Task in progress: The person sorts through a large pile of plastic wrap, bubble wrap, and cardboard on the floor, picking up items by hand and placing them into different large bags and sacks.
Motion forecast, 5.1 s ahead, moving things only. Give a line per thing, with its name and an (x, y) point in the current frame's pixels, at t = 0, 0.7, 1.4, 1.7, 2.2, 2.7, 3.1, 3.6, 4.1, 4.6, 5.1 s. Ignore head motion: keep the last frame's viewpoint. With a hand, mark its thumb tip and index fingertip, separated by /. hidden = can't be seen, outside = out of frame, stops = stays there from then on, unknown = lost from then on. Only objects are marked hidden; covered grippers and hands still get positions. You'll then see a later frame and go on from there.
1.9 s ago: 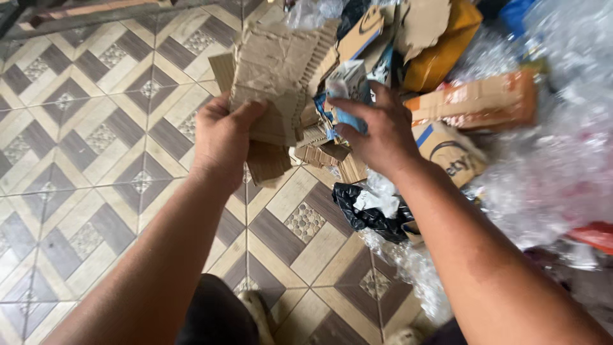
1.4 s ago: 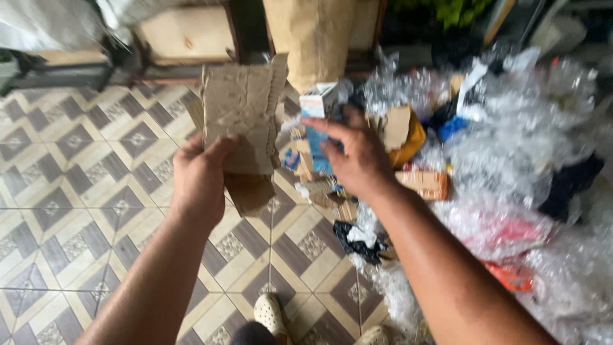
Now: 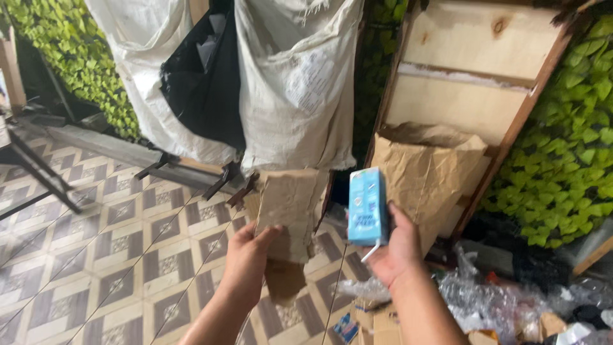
blue milk carton: (367, 206) (345, 113) (433, 92) (419, 93) (419, 93) hidden hidden hidden hidden hidden hidden
torn corrugated cardboard piece: (290, 213) (287, 117) (361, 91) (389, 88) (463, 90) hidden hidden hidden hidden hidden hidden
small folded cardboard piece: hidden hidden hidden hidden (393, 96) (410, 92) (418, 84) hidden hidden hidden hidden
brown cardboard strip: (283, 276) (275, 155) (352, 124) (369, 113) (376, 116) (390, 110) (385, 103) (405, 92) hidden hidden hidden
left hand: (276, 227)/(281, 227) (277, 124)/(282, 126) (354, 96)/(355, 99) (380, 90)/(382, 94) (388, 94)/(389, 101) (400, 94)/(402, 79) (389, 88)/(389, 79) (403, 84)/(409, 75) (406, 110)/(411, 108) (403, 126)/(410, 128) (415, 194)/(423, 197)
right hand: (391, 205)/(364, 200) (364, 128)/(352, 132) (456, 104)/(440, 118) (421, 90)/(420, 96) (464, 93)/(465, 103) (419, 97)/(419, 102) (422, 85)/(424, 91) (404, 112)/(404, 118) (455, 107)/(458, 116) (434, 153)/(434, 162) (433, 251)/(432, 257)

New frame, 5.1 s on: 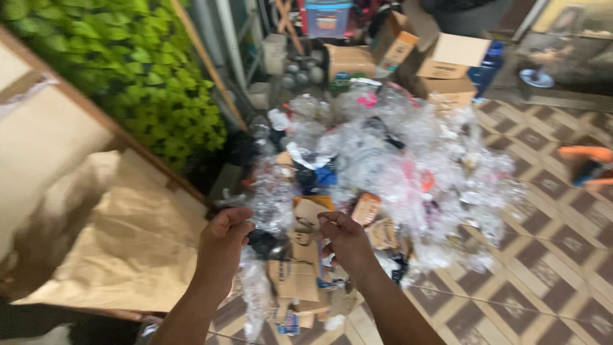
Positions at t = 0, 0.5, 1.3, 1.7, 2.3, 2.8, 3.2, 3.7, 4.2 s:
printed cardboard sheet with blue stripe: (304, 247) (304, 247) (304, 247) (304, 247) (304, 247) (312, 254) (312, 254) (306, 250) (299, 266)
folded brown cardboard sheets: (297, 280) (297, 280) (297, 280) (297, 280) (297, 280) (304, 275) (296, 274) (270, 276) (328, 274)
left hand: (249, 225)/(251, 215) (352, 238)/(354, 230) (329, 224)/(326, 219) (335, 255)/(330, 248) (324, 283)/(314, 276) (323, 286)/(295, 272) (306, 281)/(299, 276) (265, 287)/(262, 275) (300, 275)/(292, 269)
right hand: (324, 220)/(319, 221) (440, 234)/(431, 230) (405, 203)/(396, 204) (390, 215)/(382, 217) (334, 253)/(331, 248) (318, 255)/(315, 251) (319, 257)/(316, 248) (322, 235)/(323, 224) (310, 249)/(312, 235)

